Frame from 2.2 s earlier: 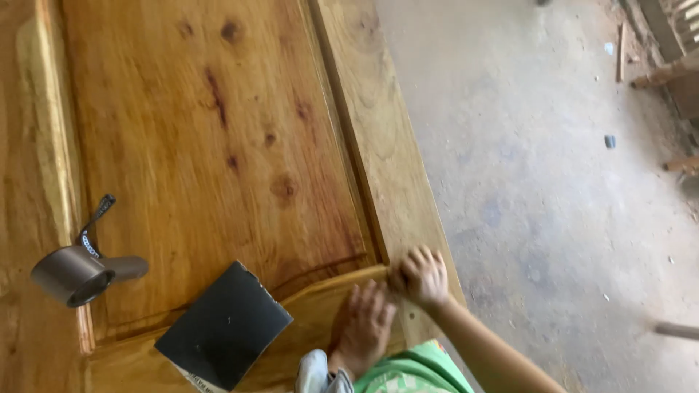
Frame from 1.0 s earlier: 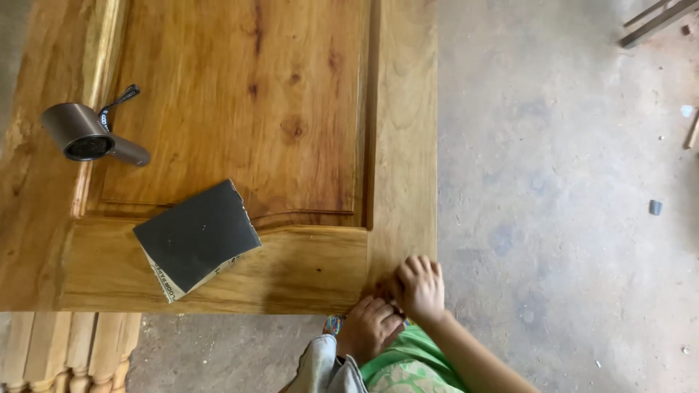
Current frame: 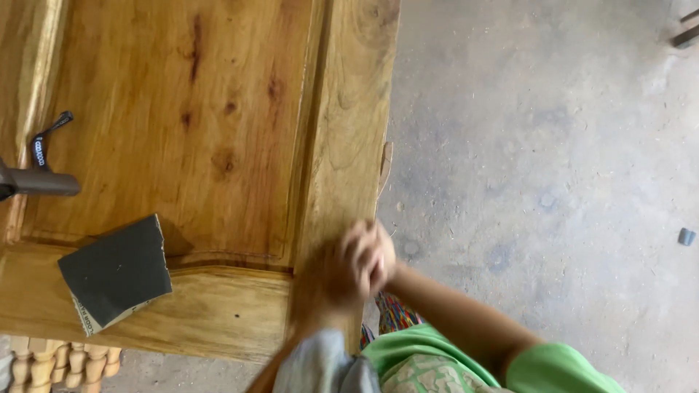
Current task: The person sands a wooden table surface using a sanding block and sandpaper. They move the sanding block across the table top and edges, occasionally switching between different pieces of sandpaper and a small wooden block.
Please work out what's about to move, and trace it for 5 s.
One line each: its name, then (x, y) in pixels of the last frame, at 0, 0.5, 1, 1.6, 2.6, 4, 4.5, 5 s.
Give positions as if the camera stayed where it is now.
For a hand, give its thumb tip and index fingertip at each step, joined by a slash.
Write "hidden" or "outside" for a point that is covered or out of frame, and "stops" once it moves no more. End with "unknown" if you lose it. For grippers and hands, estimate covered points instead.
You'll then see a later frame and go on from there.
large folded black sandpaper sheet: (116, 273) (116, 273) (116, 273) (126, 275) (212, 174) stops
small worn gray sandpaper piece: hidden hidden hidden hidden hidden (160, 293) (229, 302) (82, 297)
small wooden block: hidden hidden hidden hidden hidden (159, 288) (221, 294) (179, 293)
left hand: (384, 255)/(380, 247) (389, 159)/(387, 152) (375, 274)/(374, 263) (186, 288)/(111, 299) (109, 299)/(67, 293) outside/(6, 319) outside/(3, 321) outside/(11, 317)
right hand: (365, 245)/(360, 231) (368, 163)/(362, 155) (357, 252)/(357, 253) (314, 313)/(323, 300) (246, 343)/(258, 337) (141, 299)/(160, 272) (225, 317)/(216, 284) (87, 303)/(76, 278)

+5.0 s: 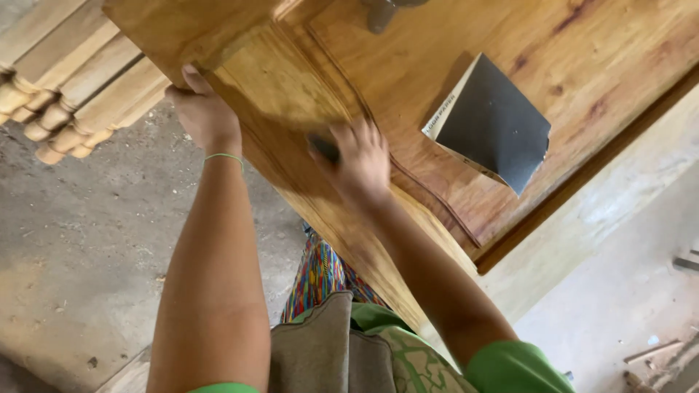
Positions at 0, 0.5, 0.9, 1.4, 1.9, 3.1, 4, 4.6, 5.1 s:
small worn gray sandpaper piece: (324, 147) (377, 233) (334, 167) (471, 296) (423, 206) (454, 314) (280, 152) (380, 320) (299, 227)
small wooden block: (405, 216) (371, 184) (342, 157) hidden hidden hidden (285, 147) hidden hidden
left hand: (187, 70)/(196, 87) (183, 71)/(194, 82) (269, 118)/(227, 67) (460, 289)/(468, 274) (418, 210)/(418, 195) (448, 308)/(449, 295) (313, 165)/(282, 152) (401, 309)/(387, 287) (375, 305)/(368, 272)
right hand: (319, 155)/(337, 126) (366, 234)/(382, 211) (363, 209)/(391, 175) (502, 301)/(523, 307) (510, 309)/(526, 309) (511, 313)/(522, 310) (509, 311)/(520, 309) (386, 308)/(390, 286) (367, 297)/(365, 271)

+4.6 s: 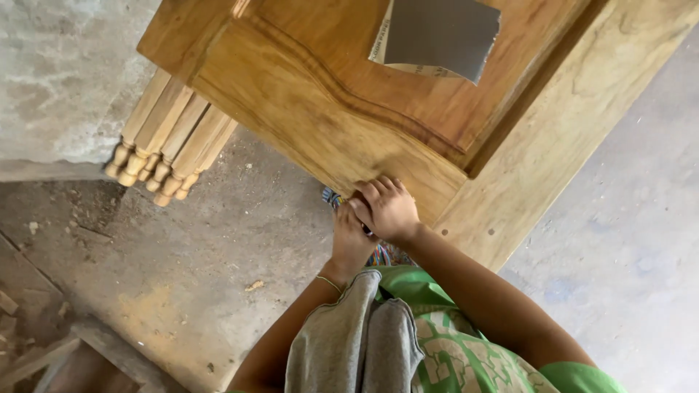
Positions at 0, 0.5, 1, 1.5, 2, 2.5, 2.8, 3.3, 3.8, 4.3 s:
small worn gray sandpaper piece: (366, 227) (282, 160) (207, 101) (254, 123) (306, 147) (223, 61) (280, 99) (252, 78) (226, 58) (266, 117)
left hand: (391, 221)/(370, 199) (392, 243)/(379, 213) (224, 93)/(206, 86) (344, 177)/(324, 159) (334, 158)/(307, 135) (243, 60)/(216, 46) (306, 104)/(276, 86) (388, 179)/(373, 151) (248, 56)/(221, 39) (285, 113)/(260, 96)
right hand: (353, 201)/(355, 183) (331, 193)/(330, 175) (176, 68)/(179, 61) (290, 153)/(294, 146) (286, 129)/(292, 125) (184, 25)/(185, 18) (249, 76)/(254, 74) (364, 147)/(365, 143) (185, 15)/(198, 16) (227, 76)/(238, 77)

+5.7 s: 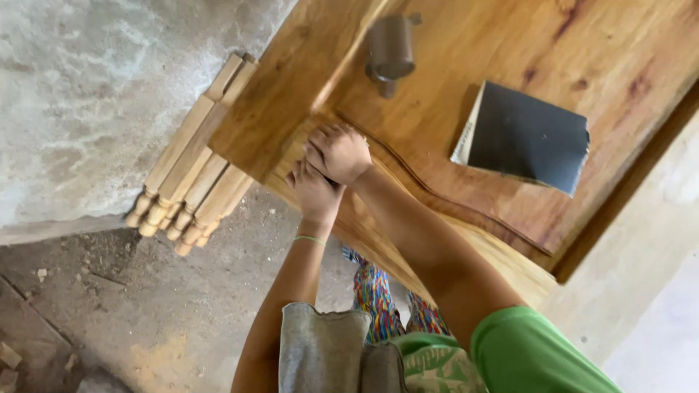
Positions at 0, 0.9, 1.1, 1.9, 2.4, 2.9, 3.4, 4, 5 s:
small worn gray sandpaper piece: (331, 181) hidden hidden hidden hidden (332, 183) (355, 225) (460, 324) (287, 180)
left hand: (346, 170)/(320, 154) (406, 253)/(377, 238) (339, 212)/(307, 190) (374, 256)/(346, 240) (507, 308)/(491, 287) (352, 179)/(328, 162) (370, 213)/(350, 198) (470, 321)/(462, 313) (258, 182)/(273, 187)
right hand: (306, 147)/(315, 146) (362, 244)/(371, 239) (290, 195)/(303, 188) (344, 253)/(354, 245) (498, 280)/(501, 280) (315, 147)/(325, 146) (336, 193)/(344, 191) (451, 301)/(454, 296) (353, 147)/(342, 147)

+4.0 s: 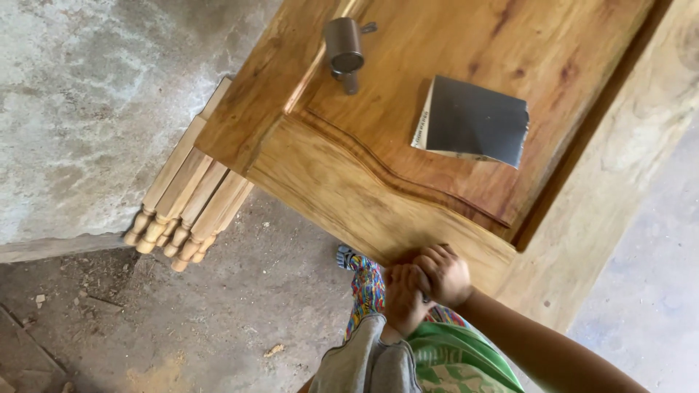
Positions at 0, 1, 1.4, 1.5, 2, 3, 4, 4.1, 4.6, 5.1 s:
large folded black sandpaper sheet: (473, 121) (473, 121) (473, 121) (473, 121) (473, 121) (473, 121) (470, 141) (462, 159) (454, 205) (442, 221)
small worn gray sandpaper piece: (424, 293) (254, 164) (332, 209) (348, 219) (467, 277) (537, 195) (573, 181) stops
small wooden block: hidden hidden hidden hidden hidden (582, 197) (544, 203) (523, 200) hidden hidden
left hand: (436, 294)/(426, 283) (231, 167)/(247, 173) (306, 213)/(319, 216) (325, 225)/(333, 227) (441, 295)/(445, 274) (388, 221)/(378, 184) (465, 134)/(482, 114) (460, 130)/(474, 116) (422, 172)/(417, 179) (422, 209)/(419, 206)
right hand: (412, 269)/(415, 265) (315, 134)/(308, 137) (331, 209)/(328, 194) (348, 219)/(348, 206) (472, 276)/(469, 261) (570, 189)/(572, 204) (517, 188)/(536, 204) (504, 193)/(529, 206) (536, 190)/(535, 181) (524, 192)/(514, 199)

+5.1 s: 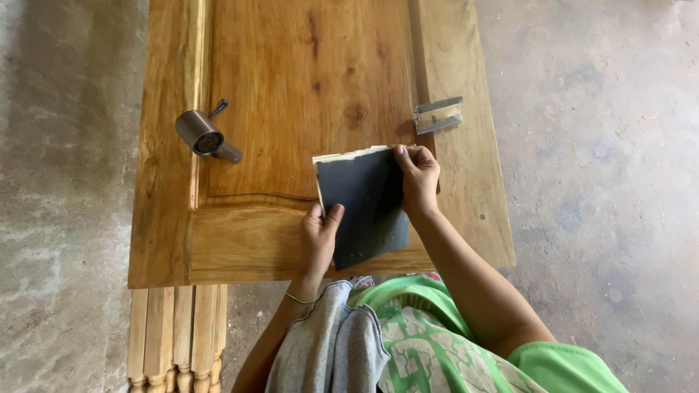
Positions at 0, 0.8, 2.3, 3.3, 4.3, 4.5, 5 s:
large folded black sandpaper sheet: (364, 205) (421, 245) (398, 270) (423, 208) (414, 224) (426, 239) (435, 251)
left hand: (341, 207)/(339, 206) (412, 198)/(385, 192) (358, 199)/(360, 227) (408, 239)/(390, 244) (424, 246)/(403, 185) (413, 237)/(403, 204) (420, 218)/(413, 210)
right hand: (400, 145)/(399, 155) (400, 199)/(395, 199) (389, 216)/(400, 238) (425, 167)/(446, 154) (412, 217)/(416, 174) (423, 222)/(420, 201) (426, 218)/(427, 214)

